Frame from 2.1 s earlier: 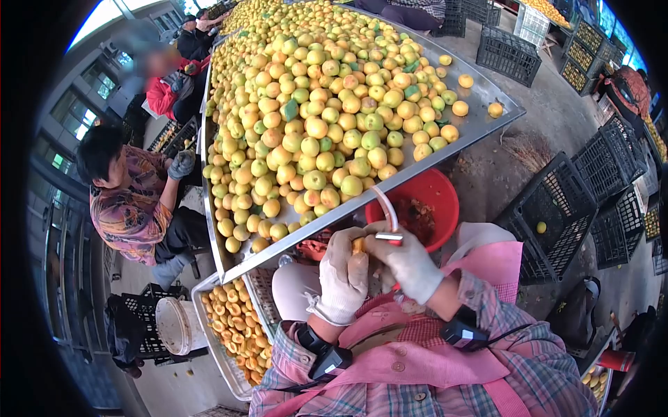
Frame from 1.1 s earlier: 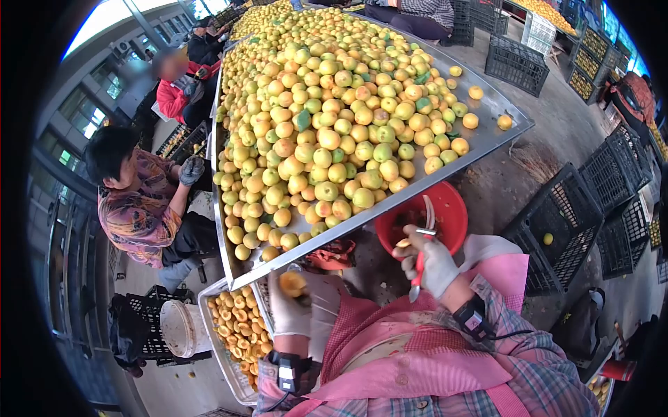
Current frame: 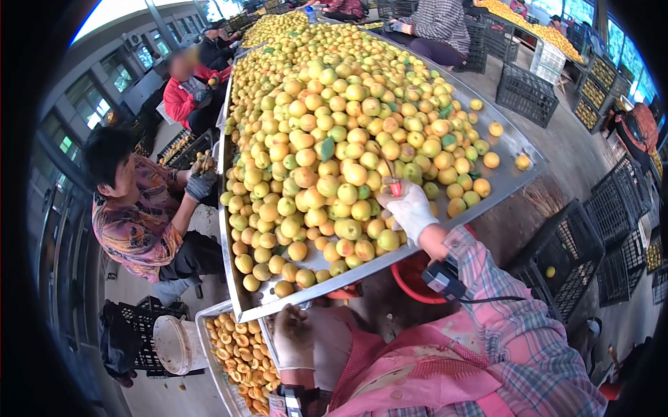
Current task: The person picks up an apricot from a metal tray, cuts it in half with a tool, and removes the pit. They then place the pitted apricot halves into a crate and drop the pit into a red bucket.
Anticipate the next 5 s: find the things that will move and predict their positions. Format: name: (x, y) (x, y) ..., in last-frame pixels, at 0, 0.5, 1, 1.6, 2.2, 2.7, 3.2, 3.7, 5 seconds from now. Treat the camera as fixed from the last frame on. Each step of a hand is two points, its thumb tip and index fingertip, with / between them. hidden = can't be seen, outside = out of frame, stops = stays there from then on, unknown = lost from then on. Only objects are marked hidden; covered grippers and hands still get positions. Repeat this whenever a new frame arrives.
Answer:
red-handled curved pitting knife: (395, 186) (369, 171) (403, 284) (435, 325) (437, 350) (419, 320) (432, 321) (434, 323) (449, 331)
yellow-green apricot: hidden (353, 179) (365, 293) (409, 333) (413, 355) (397, 327) (398, 314) (405, 320) (425, 326)
left hand: (284, 309)/(289, 308) (299, 299)/(306, 290) (381, 308)/(357, 271) (427, 358)/(416, 310) (426, 381)/(428, 334) (397, 337)/(402, 311) (374, 315)/(406, 305) (393, 324)/(413, 305) (451, 343)/(430, 311)
right hand: (379, 197)/(382, 183) (351, 190)/(355, 170) (390, 302)/(378, 274) (429, 333)/(415, 301) (425, 361)/(417, 321) (430, 309)/(396, 304) (439, 320)/(421, 294) (431, 334)/(430, 292) (436, 340)/(441, 291)

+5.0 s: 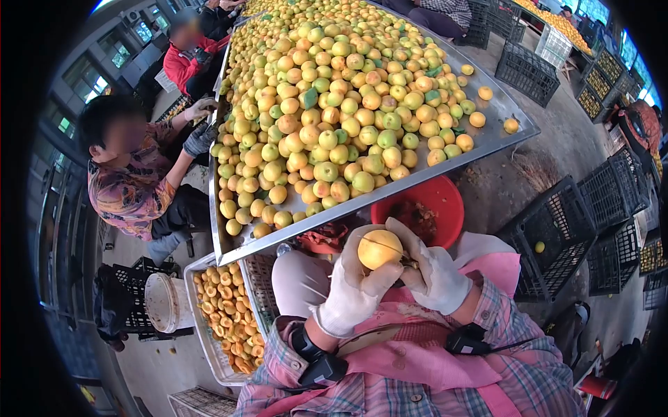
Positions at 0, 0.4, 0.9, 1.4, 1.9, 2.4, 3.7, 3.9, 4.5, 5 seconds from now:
red-handled curved pitting knife: (408, 262) (409, 262) (407, 261) (406, 261) (404, 264) (398, 260) (406, 298) (405, 284) (408, 294) (411, 279)
yellow-green apricot: (380, 250) (383, 246) (383, 246) (380, 244) (375, 249) (371, 246) (378, 291) (378, 273) (386, 286) (387, 273)
left hand: (404, 268)/(388, 237) (385, 256)/(386, 237) (400, 265)/(388, 237) (400, 265)/(387, 236) (397, 268)/(376, 239) (395, 261)/(363, 233) (388, 301)/(389, 283) (398, 285)/(378, 262) (398, 297)/(390, 281) (395, 285)/(395, 272)
right hand: (395, 270)/(399, 215) (389, 269)/(402, 214) (387, 268)/(398, 215) (387, 268)/(397, 215) (382, 270)/(388, 220) (381, 268)/(381, 225) (387, 313)/(365, 273) (381, 298)/(367, 252) (389, 309)/(377, 269) (395, 300)/(383, 264)

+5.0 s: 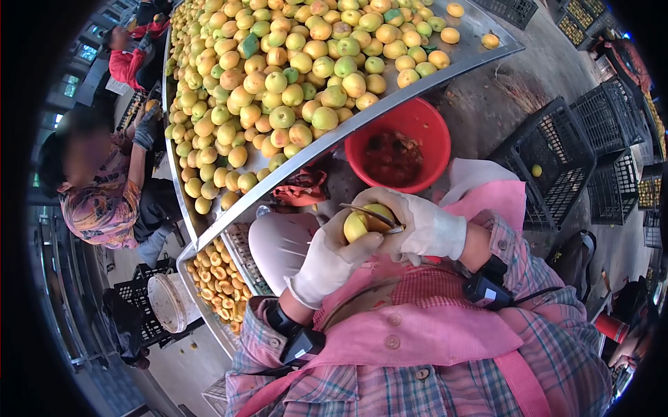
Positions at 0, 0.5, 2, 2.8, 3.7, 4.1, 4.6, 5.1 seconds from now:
red-handled curved pitting knife: (397, 227) (385, 231) (356, 216) (472, 185) (447, 147) (462, 169) (429, 193) (456, 224)
yellow-green apricot: (365, 223) (349, 232) (239, 295) (364, 227) (375, 236) (364, 220) (368, 247) (373, 253)
left hand: (378, 237)/(377, 219) (357, 244)/(344, 224) (231, 295)/(240, 274) (398, 240)/(384, 210) (399, 249)/(394, 218) (328, 200)/(370, 199) (377, 240)/(368, 211) (393, 274)/(391, 219)
right hand: (380, 258)/(359, 213) (373, 256)/(351, 223) (350, 216)/(353, 240) (398, 207)/(399, 187) (417, 127)/(428, 187) (422, 137)/(421, 189) (391, 192)/(366, 180) (399, 249)/(396, 234)

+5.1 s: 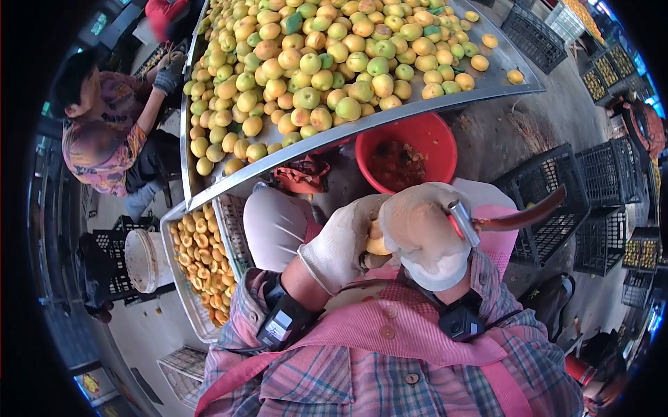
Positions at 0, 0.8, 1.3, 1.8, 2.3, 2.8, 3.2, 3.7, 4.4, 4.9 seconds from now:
red-handled curved pitting knife: (462, 223) (503, 187) (454, 178) (460, 146) (421, 194) (500, 161) (371, 181) (372, 183) (455, 148) (507, 156)
yellow-green apricot: (377, 239) (379, 211) (377, 224) (379, 221) (375, 242) (352, 208) (328, 189) (335, 184) hidden hidden
left hand: (391, 263)/(400, 210) (400, 224)/(397, 194) (392, 246)/(397, 209) (360, 194)/(386, 195) (382, 230)/(383, 212) (315, 174)/(370, 193) (336, 201)/(334, 166) (314, 174)/(338, 176) (206, 263)/(208, 267) (231, 132)/(214, 117)
right hand: (404, 238)/(405, 222) (461, 163)/(454, 209) (422, 171)/(411, 195) (427, 126)/(424, 161) (354, 196)/(376, 205) (454, 136)/(455, 174) (342, 179)/(332, 173) (346, 203)/(341, 177) (439, 148)/(433, 144) (518, 149)/(495, 143)

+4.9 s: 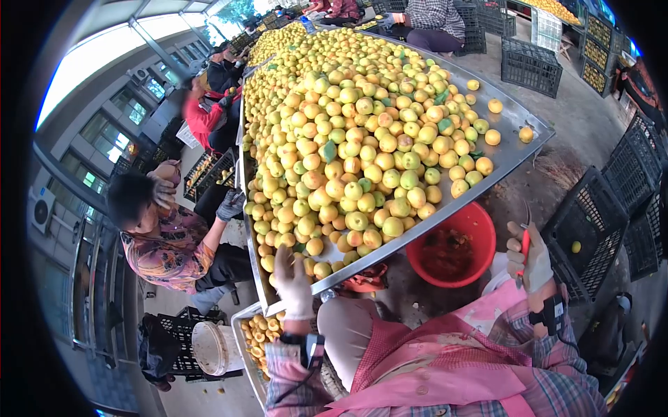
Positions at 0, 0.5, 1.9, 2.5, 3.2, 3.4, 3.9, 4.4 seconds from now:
red-handled curved pitting knife: (526, 234) (545, 233) (469, 299) (435, 319) (437, 317) (435, 316) (430, 317) (436, 321)
yellow apricot with reddish blemish: hidden (333, 183) (401, 313) (376, 320) (382, 316) (383, 312) (387, 303) (394, 308)
left hand: (299, 259)/(283, 246) (340, 197)/(328, 173) (404, 338)/(401, 288) (373, 348)/(378, 295) (388, 342)/(382, 290) (389, 339)/(380, 288) (402, 325)/(382, 287) (395, 331)/(390, 286)
right hand: (535, 223)/(514, 226) (557, 226)/(532, 227) (464, 306)/(461, 307) (429, 330)/(435, 319) (432, 326)/(434, 318) (430, 323)/(431, 323) (430, 316)/(432, 337) (438, 315)/(440, 339)

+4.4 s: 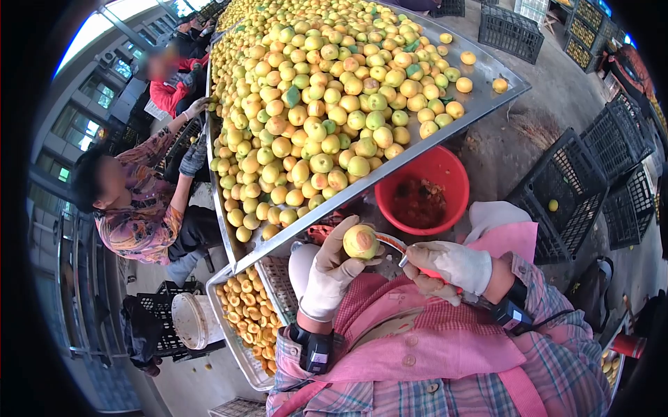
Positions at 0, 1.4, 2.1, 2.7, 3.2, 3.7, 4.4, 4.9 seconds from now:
red-handled curved pitting knife: (408, 256) (407, 251) (402, 256) (386, 254) (304, 289) (368, 269) (405, 259) (396, 264)
yellow apricot with reddish blemish: (360, 242) (369, 231) (365, 230) (354, 227) (278, 267) (342, 250) (376, 253) (368, 256)
left hand: (361, 266)/(355, 220) (370, 245)/(362, 214) (377, 246)/(354, 216) (369, 238)/(343, 218) (295, 273)/(269, 259) (351, 257)/(337, 239) (378, 259)/(381, 237) (375, 263)/(369, 243)
right hand: (409, 248)/(414, 278) (411, 244)/(414, 277) (411, 245)/(408, 282) (397, 241)/(391, 275) (308, 273)/(311, 308) (375, 254)/(374, 288) (396, 256)/(397, 271) (387, 240)/(399, 272)

